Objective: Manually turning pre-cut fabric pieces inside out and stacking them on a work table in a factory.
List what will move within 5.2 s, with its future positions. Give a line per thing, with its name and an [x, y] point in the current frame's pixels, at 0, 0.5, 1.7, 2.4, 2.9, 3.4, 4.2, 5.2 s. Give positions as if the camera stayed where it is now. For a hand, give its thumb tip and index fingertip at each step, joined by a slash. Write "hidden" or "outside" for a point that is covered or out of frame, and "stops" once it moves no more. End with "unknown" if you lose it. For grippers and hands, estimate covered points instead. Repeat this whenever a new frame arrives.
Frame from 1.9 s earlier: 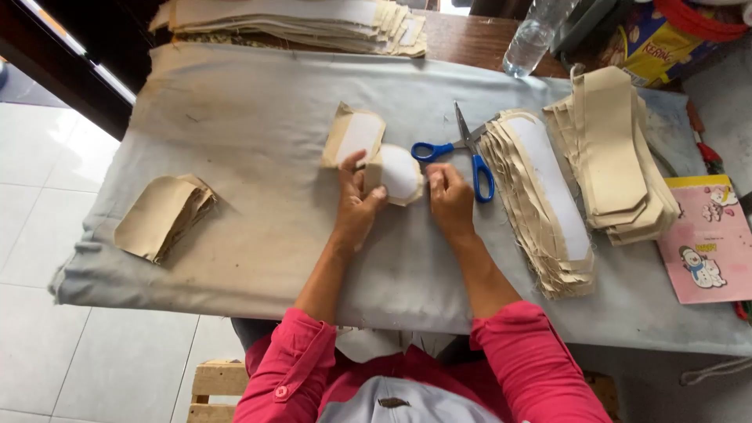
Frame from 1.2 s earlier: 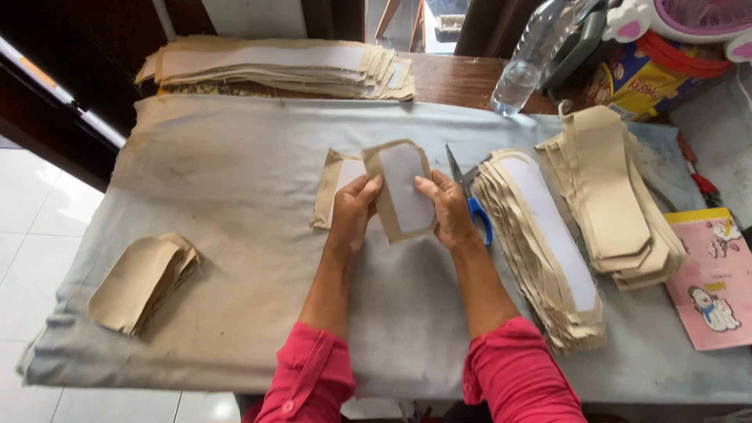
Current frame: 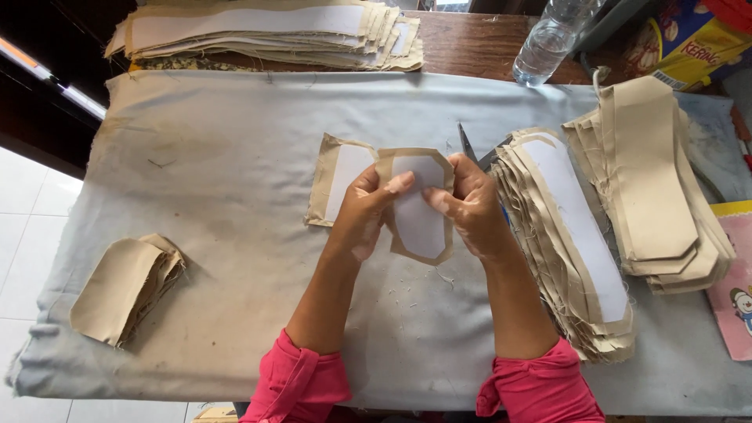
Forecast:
small beige fabric flap with white interfacing: [418, 206] [415, 205] [421, 192] [409, 174] [419, 180] [388, 187] [415, 186] [414, 225]
left hand: [416, 173]/[413, 165] [417, 177]/[418, 175] [403, 187]/[393, 184] [407, 185]/[406, 168] [411, 176]/[409, 173] [375, 158]/[366, 150] [379, 166]/[379, 151] [414, 195]/[416, 202]
right hand: [425, 193]/[432, 180] [463, 156]/[429, 168] [438, 196]/[447, 187] [438, 197]/[441, 200] [451, 186]/[460, 182] [417, 191]/[409, 189] [447, 174]/[449, 162] [425, 190]/[427, 188]

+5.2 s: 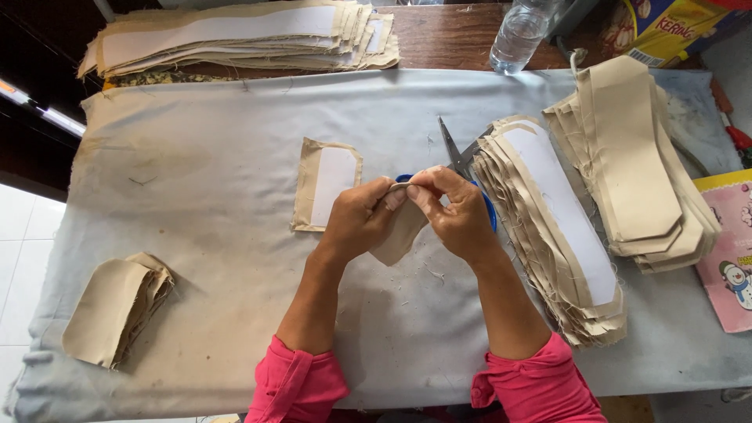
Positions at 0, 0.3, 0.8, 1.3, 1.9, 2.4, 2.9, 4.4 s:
small beige fabric flap with white interfacing: [399, 226] [394, 207] [384, 203] [383, 202] [408, 177] [399, 161] [381, 182] [95, 286]
small beige fabric flap with white interfacing: [327, 184] [327, 184] [327, 184] [327, 184] [327, 184] [327, 184] [327, 184] [380, 168]
left hand: [398, 195]/[401, 202] [379, 173]/[375, 186] [361, 169]/[362, 184] [366, 164]/[365, 182] [403, 190]/[392, 179] [363, 167]/[360, 159] [339, 157]/[340, 168] [357, 157]/[352, 160]
right hand: [407, 190]/[409, 188] [416, 199]/[410, 194] [437, 194]/[436, 191] [422, 178]/[418, 165] [457, 156]/[446, 162] [435, 168]/[444, 158] [429, 176]/[430, 169] [385, 187]/[410, 154]

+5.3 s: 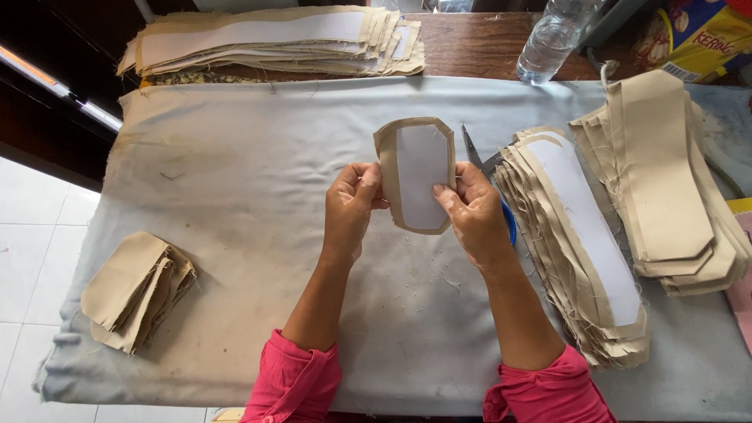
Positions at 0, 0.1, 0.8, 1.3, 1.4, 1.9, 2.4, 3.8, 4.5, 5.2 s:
small beige fabric flap with white interfacing: [417, 175] [417, 175] [416, 212] [407, 221] [404, 222] [404, 224] [423, 216] [384, 186] [423, 195] [391, 209]
left hand: [377, 167]/[379, 173] [380, 166]/[382, 174] [426, 201]/[424, 187] [415, 182]/[416, 184] [413, 180]/[412, 183] [417, 203]/[413, 196] [426, 218]/[420, 210] [394, 181]/[402, 166] [402, 184]/[406, 187] [380, 179]/[374, 175]
right hand: [437, 187]/[435, 170] [436, 187]/[435, 170] [448, 174]/[448, 167] [425, 187]/[422, 187] [422, 190]/[417, 188] [437, 196]/[434, 198] [440, 179]/[433, 187] [426, 201]/[430, 188] [493, 156]/[447, 162] [412, 202]/[411, 209]

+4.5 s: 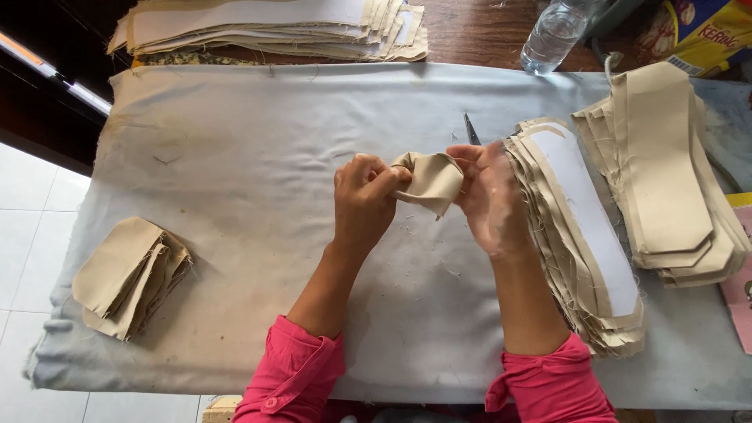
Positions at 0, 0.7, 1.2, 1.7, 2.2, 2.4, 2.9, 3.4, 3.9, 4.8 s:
small beige fabric flap with white interfacing: [428, 182] [391, 196] [389, 200] [411, 205] [394, 195] [395, 206] [394, 195] [406, 218] [388, 212] [399, 211]
left hand: [404, 172]/[407, 175] [382, 167]/[376, 162] [390, 169]/[375, 157] [393, 176]/[386, 173] [357, 154]/[348, 148] [399, 184]/[388, 154] [384, 169]/[387, 170] [422, 187]/[407, 179] [402, 182]/[407, 166] [386, 171]/[385, 161]
right hand: [498, 144]/[450, 150] [414, 190]/[413, 197] [407, 185]/[404, 185] [422, 184]/[427, 158] [417, 191]/[414, 188] [416, 195]/[422, 170] [416, 208]/[409, 203] [455, 169]/[431, 165] [422, 194]/[413, 204] [420, 195]/[420, 202]

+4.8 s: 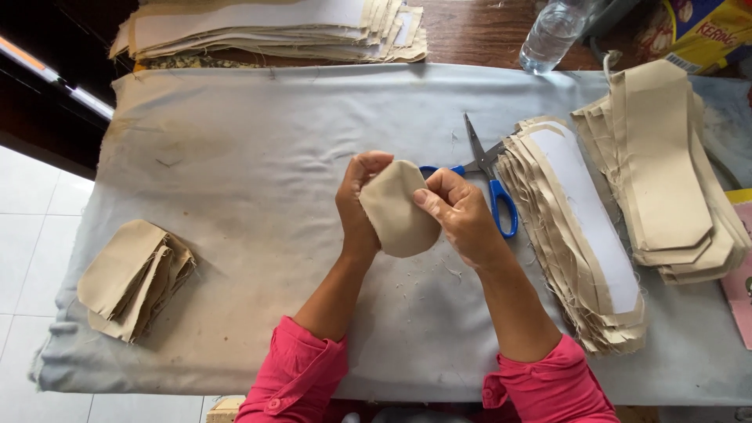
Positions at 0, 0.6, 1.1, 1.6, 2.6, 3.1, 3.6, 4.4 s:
small beige fabric flap with white interfacing: [399, 209] [422, 209] [426, 203] [424, 192] [419, 183] [272, 158] [143, 278] [143, 278]
left hand: [386, 169]/[385, 160] [423, 185]/[423, 166] [414, 174]/[419, 164] [402, 163]/[395, 169] [378, 172]/[385, 165] [230, 189]/[206, 162] [106, 303]/[51, 303] [318, 300]/[316, 277]
right hand: [420, 193]/[421, 200] [440, 196]/[441, 195] [437, 187]/[433, 182] [447, 181]/[442, 177] [469, 168]/[460, 172] [416, 184]/[424, 158] [377, 258]/[381, 214] [602, 285]/[637, 256]

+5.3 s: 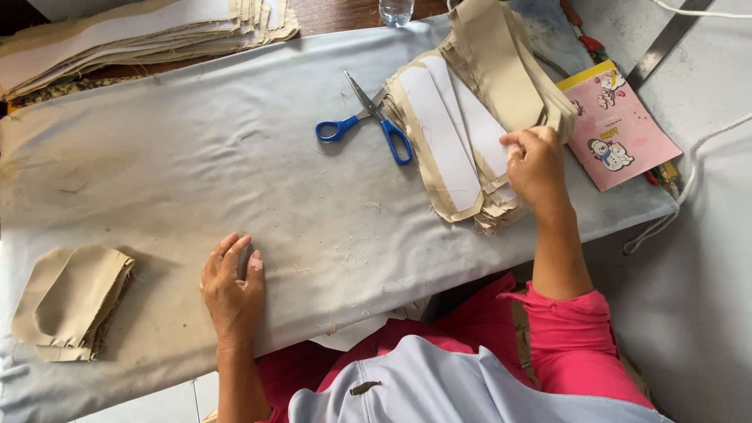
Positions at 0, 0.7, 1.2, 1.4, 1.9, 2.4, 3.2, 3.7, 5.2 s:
long beige fabric strip with white interfacing: [437, 139] [435, 140] [378, 194] [317, 196] [272, 193] [289, 210] [288, 236] [289, 238] [320, 248]
blue-handled scissors: [371, 109] [371, 109] [371, 109] [371, 109] [371, 115] [360, 135] stops
left hand: [253, 259]/[249, 242] [254, 259]/[249, 243] [332, 240]/[366, 215] [307, 206]/[283, 177] [280, 233]/[278, 224] [305, 251]/[303, 238] [312, 244]/[308, 228] [298, 242]/[290, 223] [264, 245]/[269, 234]
right hand: [515, 149]/[498, 147] [465, 194]/[484, 201] [399, 225]/[401, 174] [388, 168]/[360, 157] [323, 147]/[335, 146] [341, 260]/[338, 261] [358, 251]/[352, 261] [364, 253]/[358, 258] [401, 250]/[402, 213]

